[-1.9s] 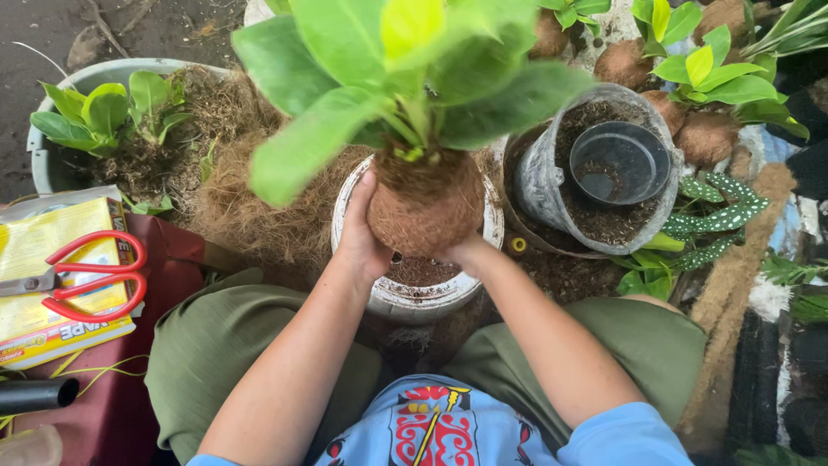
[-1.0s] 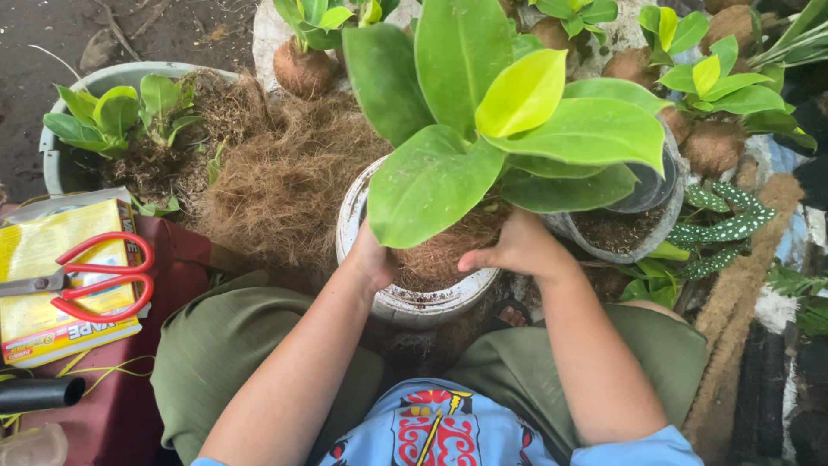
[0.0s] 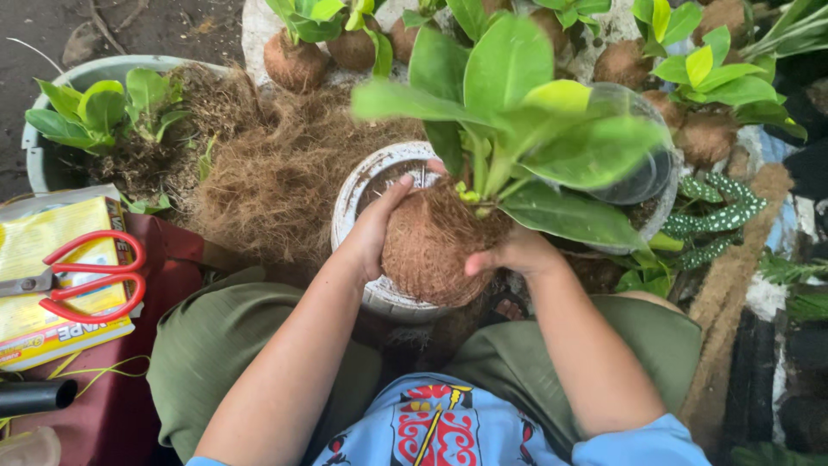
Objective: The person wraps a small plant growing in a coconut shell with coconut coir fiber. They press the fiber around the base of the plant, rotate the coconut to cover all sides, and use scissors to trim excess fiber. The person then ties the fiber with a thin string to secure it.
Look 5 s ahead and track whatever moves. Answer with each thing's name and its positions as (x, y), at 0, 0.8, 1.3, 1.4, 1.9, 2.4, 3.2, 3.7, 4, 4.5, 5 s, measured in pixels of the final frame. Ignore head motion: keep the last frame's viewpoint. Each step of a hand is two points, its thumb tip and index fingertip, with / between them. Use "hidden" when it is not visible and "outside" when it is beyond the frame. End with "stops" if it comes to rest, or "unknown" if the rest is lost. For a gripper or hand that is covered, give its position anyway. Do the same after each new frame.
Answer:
leafy plant with coir-wrapped ball: (442, 236) (445, 236) (434, 219) (440, 231) (441, 215) (443, 227) (443, 219) (451, 209) (441, 216) (437, 207) (439, 209)
left hand: (405, 175)/(427, 195) (423, 196)/(434, 189) (404, 193)/(407, 177) (408, 197)/(415, 186) (395, 180)/(418, 176) (393, 191)/(428, 200) (403, 194)/(420, 193) (404, 186)/(424, 180) (402, 189)/(414, 177) (374, 175)/(418, 175) (401, 179)/(433, 177)
right hand: (467, 273)/(455, 176) (464, 255)/(464, 171) (454, 237)/(470, 152) (461, 263)/(464, 151) (447, 216)/(490, 132) (465, 244)/(471, 137) (464, 248)/(478, 156) (451, 218)/(484, 150) (474, 202)/(479, 143) (516, 158)/(477, 137) (521, 146)/(462, 141)

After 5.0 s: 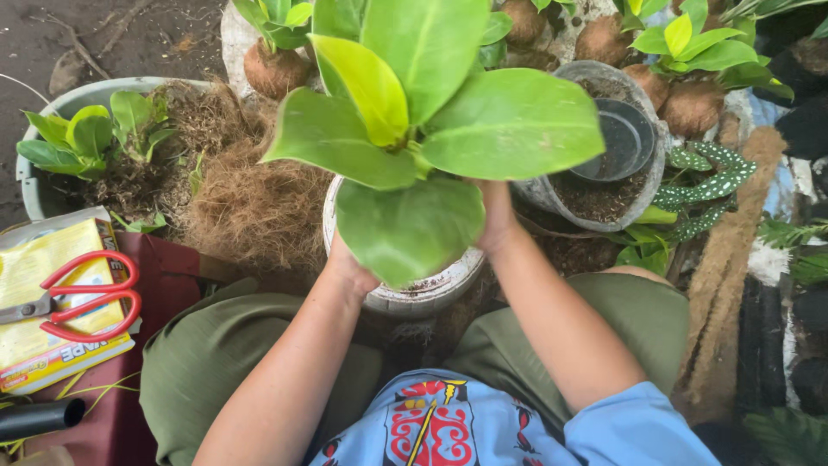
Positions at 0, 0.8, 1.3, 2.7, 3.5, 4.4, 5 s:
leafy plant with coir-wrapped ball: (414, 210) (412, 198) (397, 201) (407, 201) (436, 191) (417, 193) (427, 215)
left hand: (372, 182)/(406, 178) (347, 191)/(394, 179) (343, 195)/(369, 181) (321, 179)/(367, 163) (376, 169)/(408, 162) (338, 187)/(377, 167) (353, 199)/(400, 177)
right hand: (489, 141)/(433, 140) (483, 182)/(451, 145) (434, 204)/(456, 140) (476, 150)/(433, 145) (491, 153)/(456, 144) (469, 145)/(430, 136) (488, 161)/(444, 146)

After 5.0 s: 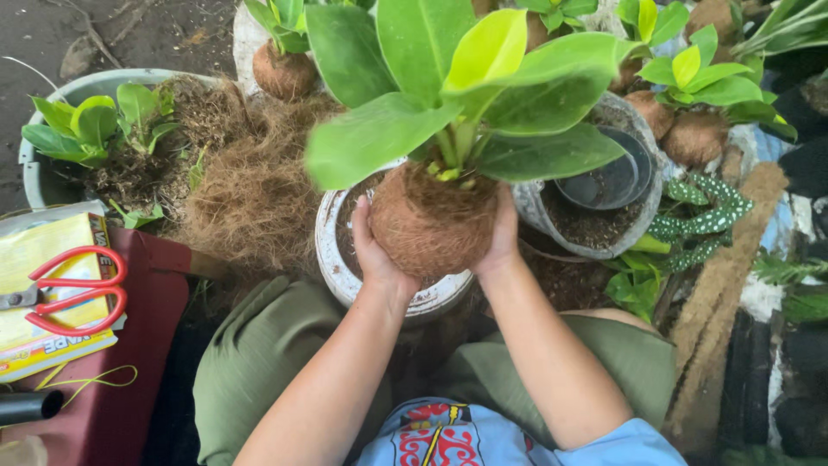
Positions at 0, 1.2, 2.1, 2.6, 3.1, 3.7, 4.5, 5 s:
leafy plant with coir-wrapped ball: (433, 217) (435, 207) (387, 175) (350, 165) (375, 182) (373, 188) (416, 200) (444, 223)
left hand: (359, 197)/(408, 177) (365, 179)/(409, 167) (308, 176)/(358, 156) (272, 182)/(328, 151) (294, 186)/(353, 164) (296, 191)/(354, 170) (350, 198)/(389, 182) (382, 209)/(417, 202)
right hand: (499, 166)/(454, 148) (513, 159)/(464, 142) (429, 211)/(410, 201) (481, 218)/(480, 223) (453, 217)/(462, 158) (566, 149)/(550, 166) (493, 165)/(479, 168) (523, 154)/(510, 177)

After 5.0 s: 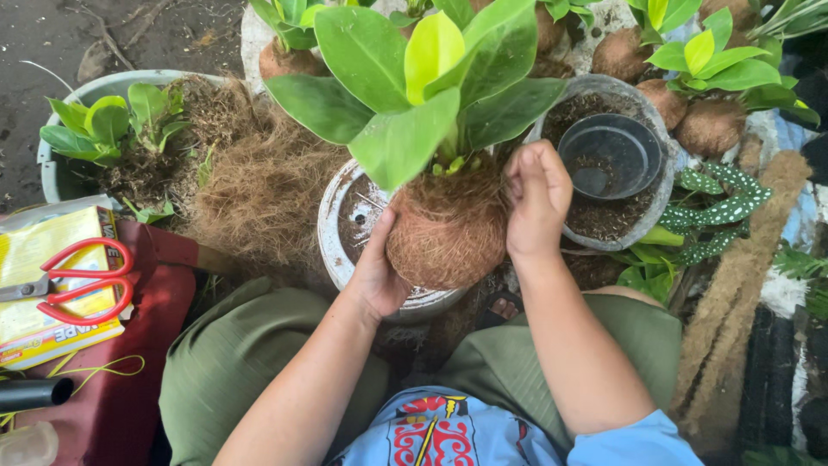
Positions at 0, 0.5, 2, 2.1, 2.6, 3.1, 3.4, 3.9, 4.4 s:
leafy plant with coir-wrapped ball: (446, 223) (405, 188) (415, 199) (405, 190) (421, 216) (399, 196) (397, 194) (415, 211) (420, 209)
left hand: (385, 208)/(421, 202) (350, 196)/(379, 177) (360, 197)/(390, 185) (345, 192)/(379, 179) (359, 199)/(397, 191) (338, 195)/(371, 178) (326, 191)/(369, 174) (359, 199)/(386, 187) (376, 202)/(388, 184)
right hand: (525, 154)/(512, 177) (402, 292)/(394, 310) (452, 215)/(448, 220) (420, 276)/(416, 283) (452, 188)/(446, 182) (424, 262)/(419, 274) (398, 276)/(399, 292) (478, 152)/(467, 142) (454, 208)/(452, 216)

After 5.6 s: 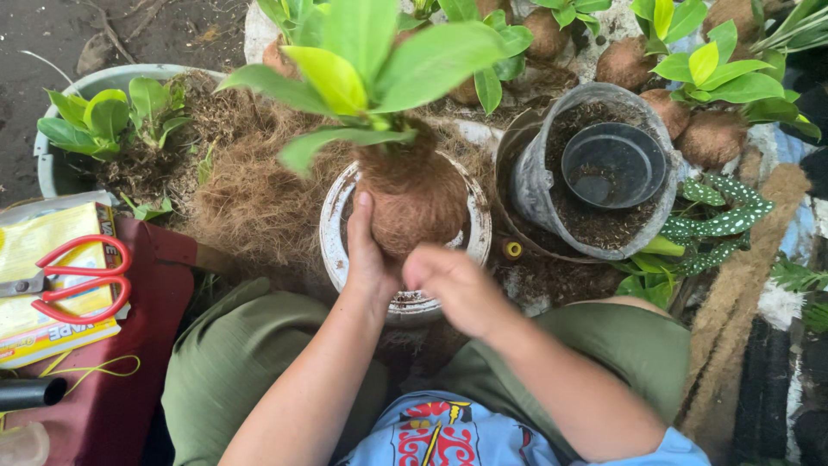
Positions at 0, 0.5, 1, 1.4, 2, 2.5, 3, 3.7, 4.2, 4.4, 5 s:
leafy plant with coir-wrapped ball: (413, 193) (430, 210) (420, 192) (421, 200) (430, 208) (415, 193) (429, 213) (413, 193) (420, 212) (426, 213) (409, 197)
left hand: (362, 193)/(382, 176) (371, 194)/(401, 187) (366, 191)/(391, 178) (358, 188)/(396, 178) (371, 198)/(407, 190) (354, 189)/(391, 177) (369, 200)/(394, 184) (353, 188)/(390, 175) (372, 191)/(400, 181) (365, 195)/(400, 184) (346, 187)/(385, 175)
right hand: (423, 272)/(421, 284) (441, 211)/(431, 215) (431, 265)/(421, 273) (424, 240)/(412, 232) (487, 164)/(479, 167) (410, 290)/(408, 296) (488, 160)/(475, 149) (432, 259)/(425, 259) (446, 183)/(431, 182) (467, 153)/(460, 142) (403, 282)/(403, 294)

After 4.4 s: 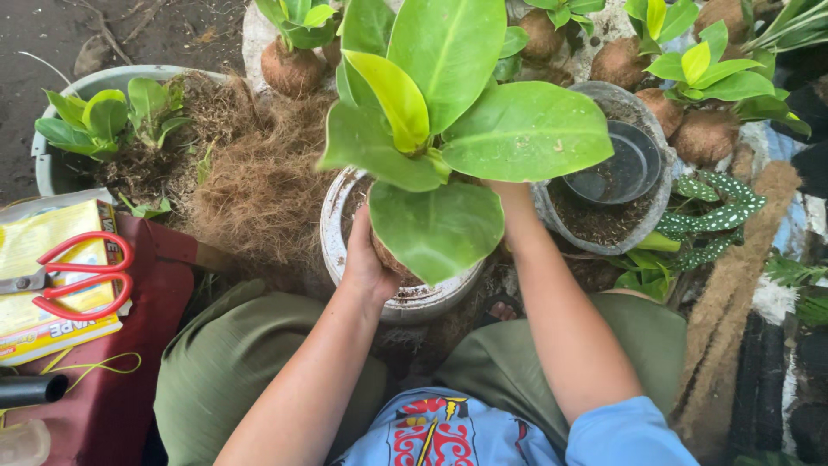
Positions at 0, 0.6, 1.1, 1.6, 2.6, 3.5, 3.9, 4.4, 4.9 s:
leafy plant with coir-wrapped ball: (427, 215) (410, 199) (427, 213) (415, 201) (396, 186) (410, 201) (407, 202) (414, 213) (410, 197)
left hand: (367, 197)/(401, 187) (348, 189)/(387, 178) (367, 194)/(403, 182) (351, 193)/(394, 183) (332, 190)/(379, 171) (344, 190)/(387, 174) (343, 200)/(386, 185) (354, 195)/(392, 184) (343, 192)/(381, 177)
right hand: (468, 156)/(460, 145) (404, 284)/(404, 296) (488, 169)/(474, 158) (408, 265)/(408, 277) (410, 261)/(406, 274) (429, 273)/(428, 290) (428, 255)/(416, 250) (478, 172)/(466, 180) (403, 286)/(405, 305)

